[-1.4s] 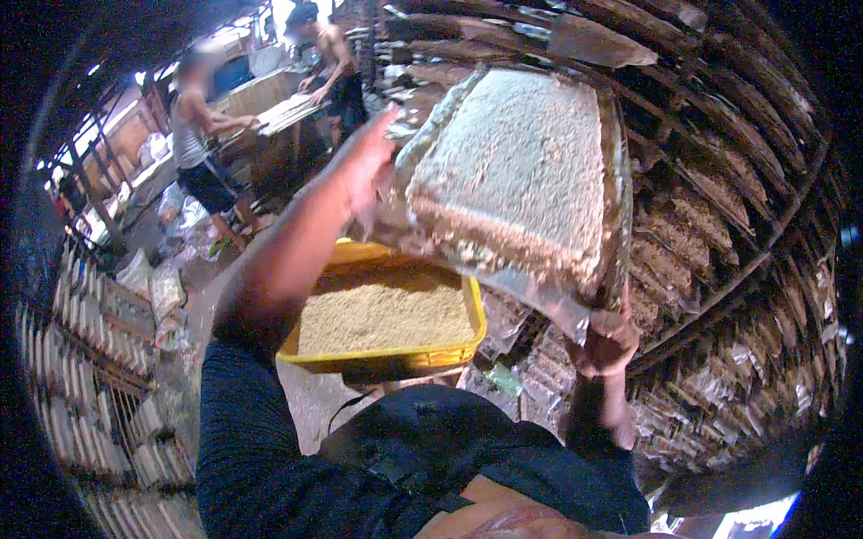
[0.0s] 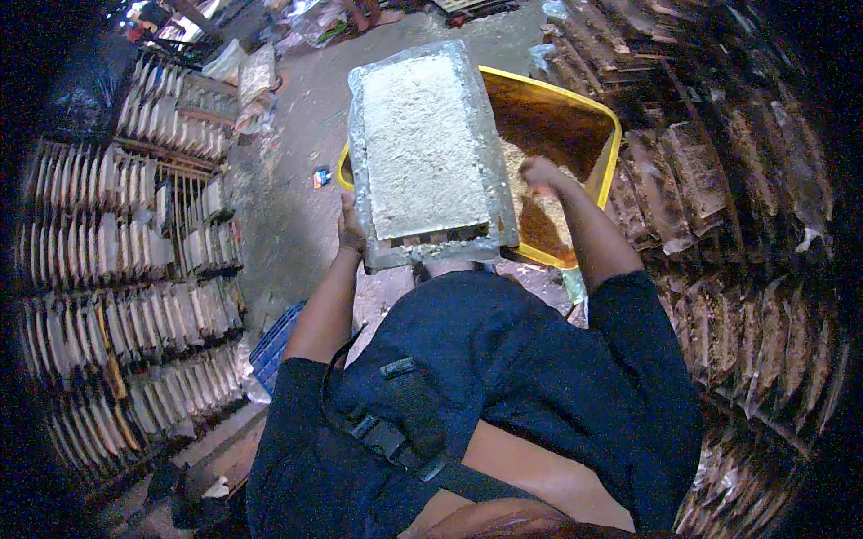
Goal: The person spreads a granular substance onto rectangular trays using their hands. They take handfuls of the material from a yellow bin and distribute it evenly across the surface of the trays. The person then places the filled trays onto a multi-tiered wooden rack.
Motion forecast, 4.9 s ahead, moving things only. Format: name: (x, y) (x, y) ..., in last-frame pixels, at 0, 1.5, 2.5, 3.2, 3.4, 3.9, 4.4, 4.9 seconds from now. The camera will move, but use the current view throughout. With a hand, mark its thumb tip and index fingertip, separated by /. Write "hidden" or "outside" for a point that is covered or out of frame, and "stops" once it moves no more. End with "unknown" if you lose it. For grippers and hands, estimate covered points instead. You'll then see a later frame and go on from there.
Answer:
plastic-lined wooden tray with white slab: (426, 151) (450, 140) (436, 146) (436, 146) (436, 146) (447, 144) stops
left hand: (344, 194)/(375, 192) (369, 180)/(393, 160) (330, 315)/(312, 315) (338, 350)/(339, 349) (289, 287)/(303, 272) (342, 131)/(372, 121) (355, 123)/(377, 117) (356, 123)/(383, 115)
right hand: (525, 182)/(521, 174) (456, 152)/(442, 156) (461, 44)/(456, 43) (544, 164)/(557, 150) (539, 227)/(543, 209) (611, 136)/(596, 129) (449, 71)/(431, 69) (423, 91)/(405, 90)

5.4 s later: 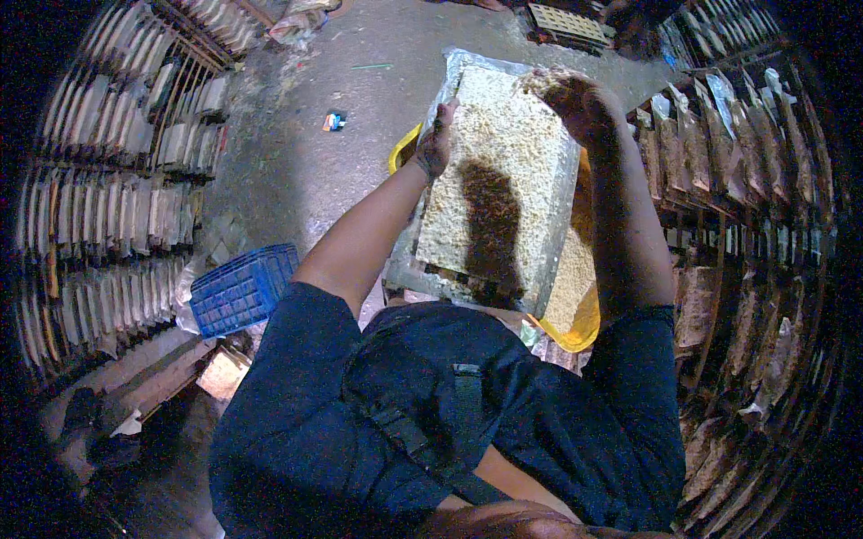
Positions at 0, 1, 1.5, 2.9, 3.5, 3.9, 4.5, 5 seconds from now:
left hand: (438, 105)/(457, 99) (289, 312)/(277, 315) (290, 279)/(283, 278) (307, 321)/(293, 323) (317, 304)/(298, 302) (349, 230)/(347, 225) (459, 74)/(497, 80) (459, 81)/(462, 81)
right hand: (569, 71)/(546, 69) (545, 65)/(539, 62) (585, 135)/(577, 134) (572, 238)/(570, 226) (589, 261)/(585, 255) (546, 206)/(543, 195) (540, 106)/(535, 102) (544, 87)/(540, 80)

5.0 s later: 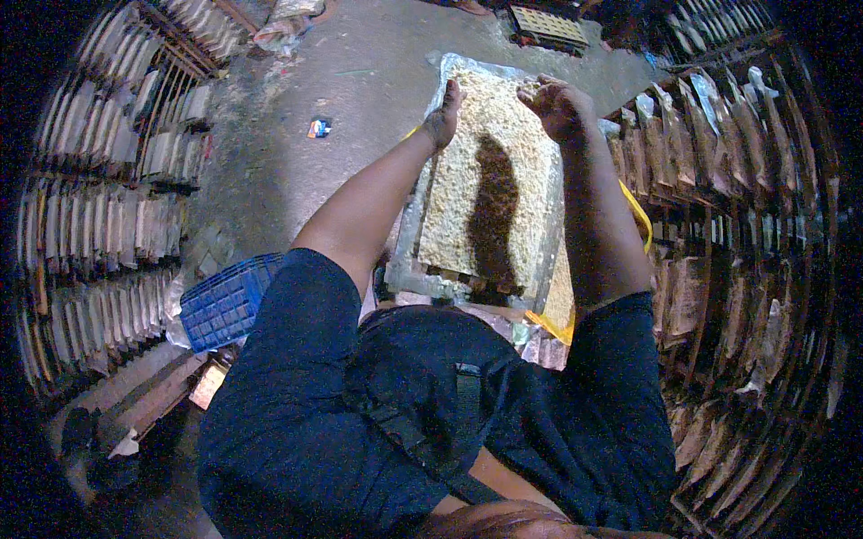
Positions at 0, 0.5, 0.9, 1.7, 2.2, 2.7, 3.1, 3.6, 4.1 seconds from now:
plastic-lined wooden tray with white slab: (488, 178) (490, 178) (493, 178) (491, 180) (495, 184) (487, 178) (513, 201) (710, 356) (751, 429)
left hand: (452, 84)/(453, 83) (409, 180)/(400, 169) (414, 216)/(412, 201) (423, 239)/(434, 223) (422, 225)/(429, 207) (404, 211)/(423, 210) (389, 208)/(412, 199) (566, 183)/(575, 153) (801, 288)/(751, 309)
right hand: (536, 88)/(532, 81) (564, 174)/(559, 159) (495, 258)/(491, 241) (502, 237)/(503, 225) (634, 128)/(605, 111) (548, 244)/(536, 248) (566, 281)/(546, 279) (586, 494)/(658, 446) (660, 508)/(702, 480)

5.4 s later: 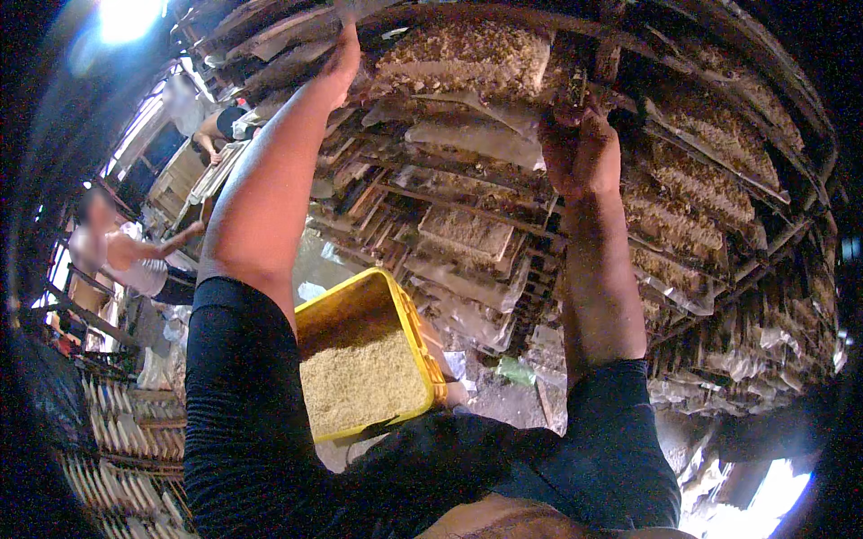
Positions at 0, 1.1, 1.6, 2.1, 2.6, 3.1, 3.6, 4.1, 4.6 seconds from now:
wooden tray with white slab and overhanging plastic: hidden outside outside outside outside outside (226, 67) (255, 380) (293, 384)
left hand: (348, 22)/(345, 43) (340, 16)/(354, 31) (289, 200)/(299, 179) (239, 455)/(240, 436) (257, 487)/(254, 469) (249, 473)/(245, 452) (156, 385)/(181, 338) (151, 397)/(200, 414) (257, 434)/(278, 417)
right hand: (567, 115)/(567, 93) (571, 96)/(573, 85) (588, 123)/(578, 112) outside outside outside (739, 177)/(644, 11) (458, 460)/(422, 435) (379, 411)/(362, 374)

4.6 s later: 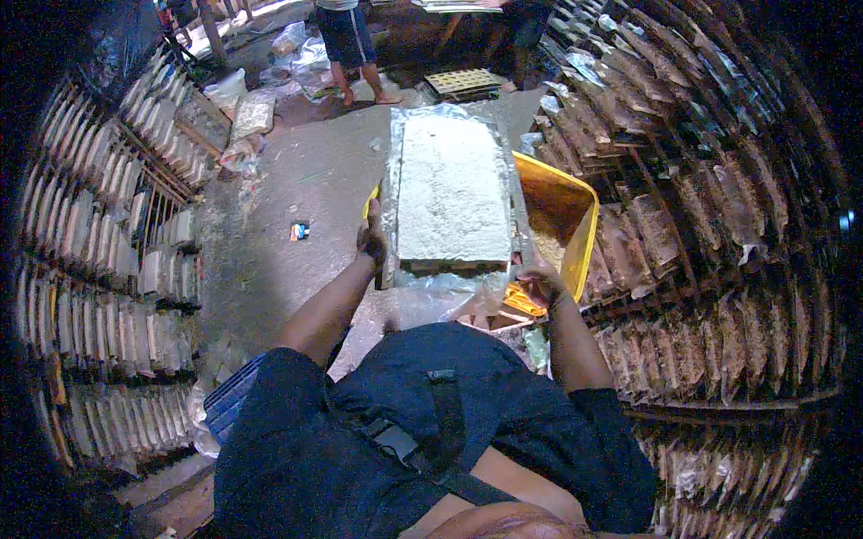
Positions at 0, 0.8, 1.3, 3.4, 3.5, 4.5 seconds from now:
wooden tray with white slab and overhanging plastic: (452, 193) (428, 205) (438, 203) stops
left hand: (370, 201)/(391, 205) (363, 220)/(377, 220) (369, 215)/(384, 203) (349, 275)/(338, 257) (344, 281)/(332, 264) (407, 219)/(405, 202)
right hand: (521, 275)/(519, 238) (492, 232)/(498, 215) (535, 259)/(533, 251) (481, 142)/(473, 136) (478, 138)/(470, 133) (555, 238)/(548, 235)

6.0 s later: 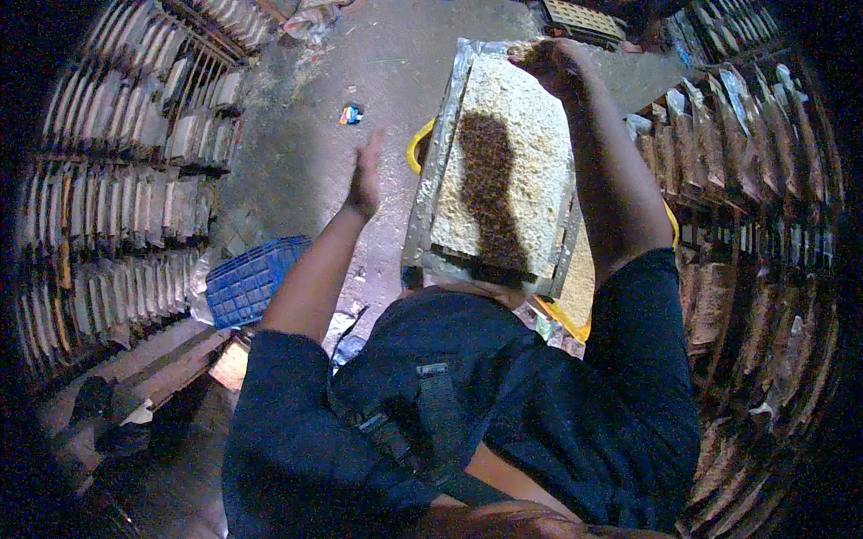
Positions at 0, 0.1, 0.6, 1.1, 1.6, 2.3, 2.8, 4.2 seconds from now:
left hand: (356, 146)/(376, 130) (315, 185)/(330, 170) (277, 329)/(288, 326) (285, 295)/(298, 288) (279, 325)/(293, 316) unknown
right hand: (526, 55)/(523, 49) (524, 47)/(520, 41) (592, 55)/(589, 57) (585, 60)/(576, 55) (596, 101)/(588, 91) (568, 147)/(557, 133) (586, 165)/(580, 145) (592, 115)/(588, 118)

